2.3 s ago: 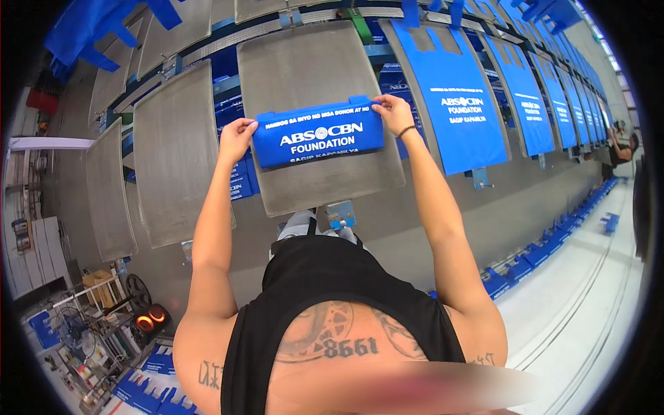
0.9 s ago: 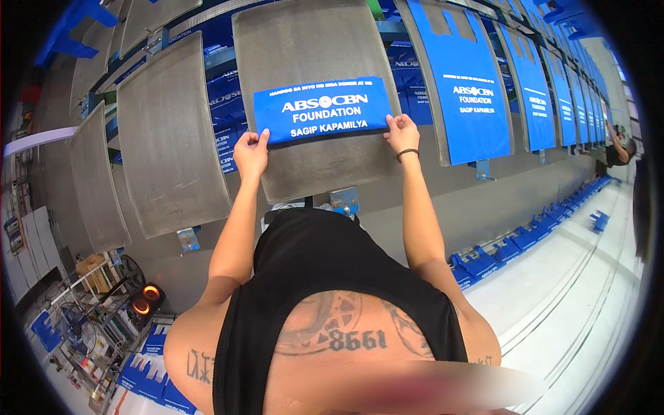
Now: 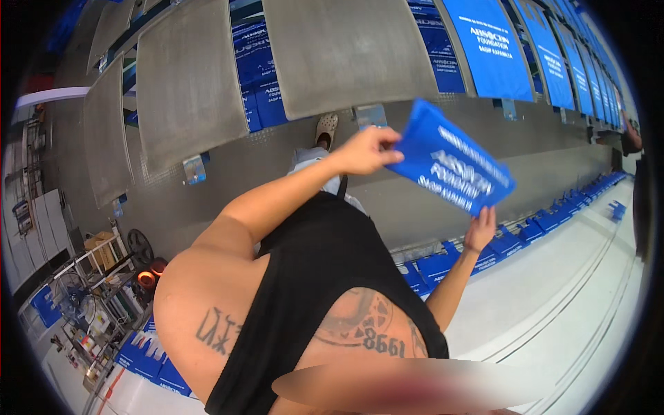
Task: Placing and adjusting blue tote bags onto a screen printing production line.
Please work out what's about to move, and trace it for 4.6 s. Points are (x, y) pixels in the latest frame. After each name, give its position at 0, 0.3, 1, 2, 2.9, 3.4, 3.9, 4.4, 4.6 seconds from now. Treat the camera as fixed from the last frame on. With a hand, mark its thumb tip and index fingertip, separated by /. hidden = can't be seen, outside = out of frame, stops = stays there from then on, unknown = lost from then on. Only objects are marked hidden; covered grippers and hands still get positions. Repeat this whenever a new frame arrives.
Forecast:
blue printed tote bag: (452, 164) (390, 238) (312, 135) (295, 116) (294, 113) (294, 113) hidden hidden hidden
blue printed tote bag: (493, 47) (493, 47) (493, 47) (493, 47) (493, 47) (493, 47) (493, 47) (457, 40) (449, 43)
left hand: (405, 159)/(410, 149) (367, 210)/(366, 208) (269, 128)/(267, 127) (265, 131)/(262, 127) (334, 232)/(335, 230) (369, 199)/(370, 193) (468, 116)/(467, 102) (472, 106)/(474, 88) (474, 103)/(474, 91)
right hand: (483, 215)/(486, 209) (400, 272)/(397, 272) (328, 140)/(328, 138) (320, 117)/(323, 116) (340, 285)/(340, 284) (426, 230)/(428, 225) (511, 166)/(512, 160) (522, 109)/(521, 112) (520, 99)/(518, 107)

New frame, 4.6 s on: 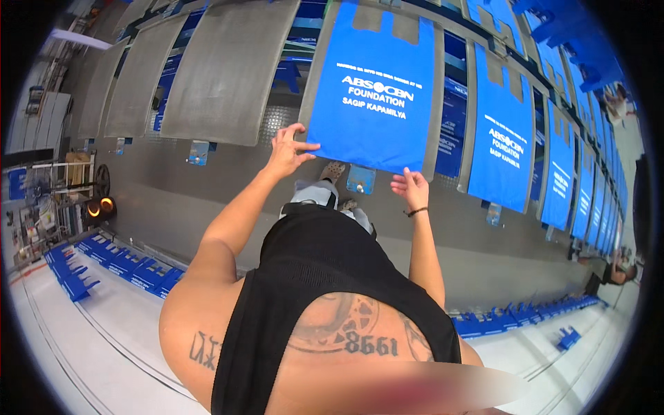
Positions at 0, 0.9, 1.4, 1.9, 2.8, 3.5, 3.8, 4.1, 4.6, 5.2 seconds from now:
blue printed tote bag: (373, 95) (378, 90) (390, 98) (383, 104) (382, 108) (389, 106) (388, 111) (378, 105) (395, 42) outside
left hand: (312, 155)/(316, 142) (323, 124)/(324, 121) (323, 130)/(317, 101) (338, 63)/(328, 52) (330, 73)/(323, 69) (330, 64)/(342, 72) (340, 52)/(338, 50) (332, 52)/(331, 43) outside outside
right hand: (406, 168)/(403, 177) (439, 153)/(437, 145) (441, 147)/(439, 140) (440, 93)/(438, 93) (436, 84)/(437, 83) (442, 94)/(432, 97) (438, 88)/(432, 90) (436, 81)/(439, 77) (473, 28)/(473, 21) (496, 3)/(496, 2)

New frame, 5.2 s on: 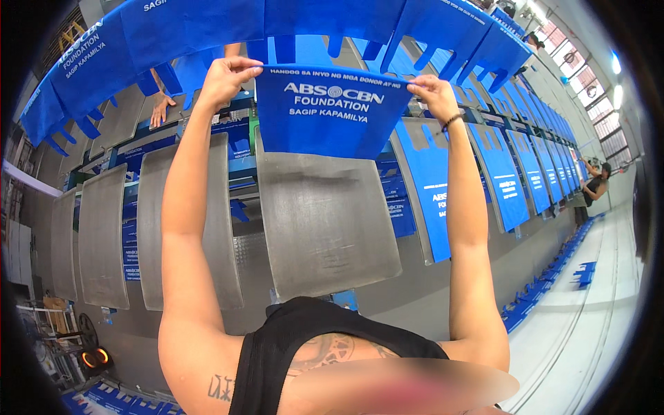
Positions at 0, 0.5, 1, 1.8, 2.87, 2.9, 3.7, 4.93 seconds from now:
blue printed tote bag: (330, 109) (324, 159) (319, 176) (318, 173) (322, 227) (322, 236) (237, 373) (241, 211)
left hand: (260, 71)/(261, 68) (259, 168)/(259, 165) (274, 154)/(274, 154) (268, 187)/(255, 189) (276, 237)/(270, 230) (277, 245)/(269, 238) (228, 375)/(226, 371) (209, 220)/(207, 219)
right hand: (410, 87)/(409, 83) (396, 179)/(393, 176) (370, 161)/(373, 157) (375, 189)/(383, 195) (372, 233)/(377, 229) (374, 240)/(378, 236) (286, 351)/(286, 344) (259, 206)/(261, 195)

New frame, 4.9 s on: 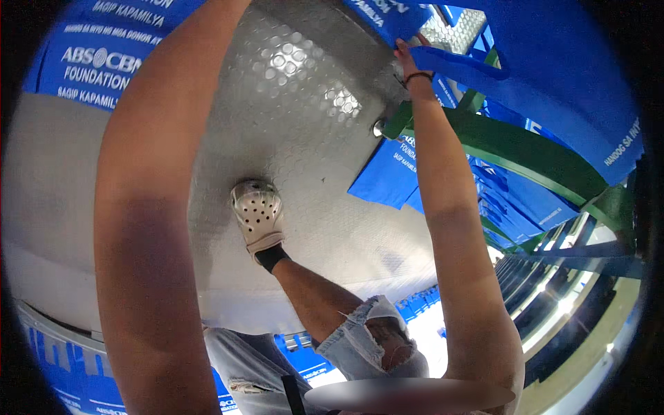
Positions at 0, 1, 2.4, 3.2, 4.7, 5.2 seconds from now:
blue printed tote bag: (382, 15) (123, 26) stops
blue printed tote bag: hidden hidden (532, 300) (527, 291) (548, 278) (570, 293)
left hand: outside (181, 368)/(177, 363) (513, 335)/(515, 334) (530, 330)/(533, 317) (582, 303)/(586, 295) (579, 330)/(580, 330)
right hand: (395, 39)/(415, 31) (365, 374)/(367, 364) (489, 356)/(489, 349) (517, 304)/(515, 298) (561, 290)/(564, 284) (557, 313)/(559, 311)

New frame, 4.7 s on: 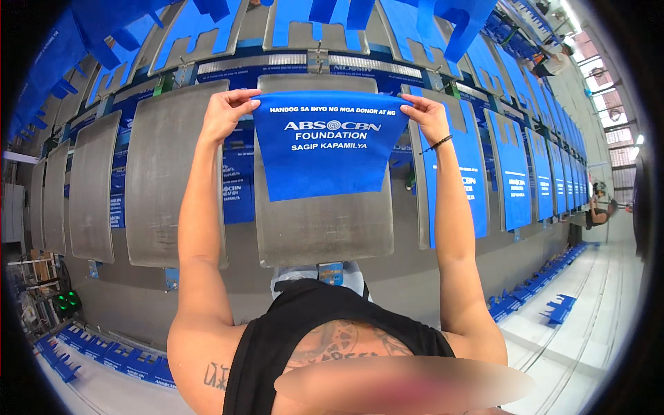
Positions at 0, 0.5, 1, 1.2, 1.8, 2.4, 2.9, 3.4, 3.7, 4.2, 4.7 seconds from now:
blue printed tote bag: (330, 142) (332, 103) (325, 165) (327, 156) (319, 152) (321, 164) (319, 168) (313, 274) (280, 338) (223, 338) (215, 262)
left hand: (258, 103)/(259, 92) (241, 113)/(240, 112) (267, 149)/(265, 150) (273, 130)/(270, 128) (267, 152)/(264, 142) (270, 178)/(266, 181) (268, 175)/(264, 176) (257, 254)/(262, 251) (241, 319)/(243, 311) (213, 332)/(210, 327) (209, 265)/(209, 263)
right hand: (402, 107)/(401, 96) (423, 129)/(422, 124) (393, 168)/(393, 164) (380, 142)/(384, 132) (379, 163)/(381, 165) (375, 185)/(379, 184) (378, 187)/(382, 185) (382, 261)/(376, 248) (339, 320)/(333, 307) (278, 319)/(274, 308) (261, 254)/(262, 250)

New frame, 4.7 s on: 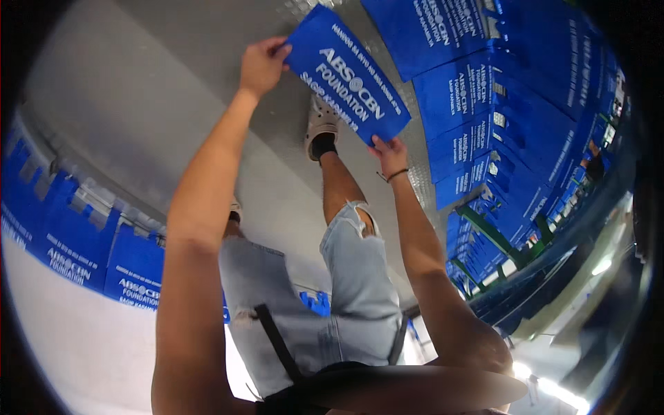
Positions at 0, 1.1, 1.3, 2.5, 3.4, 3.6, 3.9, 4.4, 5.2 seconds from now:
blue printed tote bag: (347, 78) (406, 49) (429, 46) (429, 46) hidden hidden hidden hidden hidden
blue printed tote bag: (511, 304) (511, 304) (511, 304) (511, 304) (514, 304) (515, 303) (517, 317) (505, 306) (546, 310)
left hand: (295, 47)/(294, 41) outside (323, 37)/(316, 27) (463, 337)/(471, 333) (502, 319)/(507, 311) (500, 314)/(508, 302) (504, 332)/(514, 322) (513, 312)/(519, 292) (565, 319)/(569, 315)
right hand: (378, 138)/(382, 134) (409, 82)/(408, 89) (398, 154)/(394, 154) (372, 337)/(371, 333) (488, 312)/(483, 302) (492, 313)/(488, 307) (490, 324)/(491, 318) (496, 310)/(497, 302) (540, 320)/(543, 318)

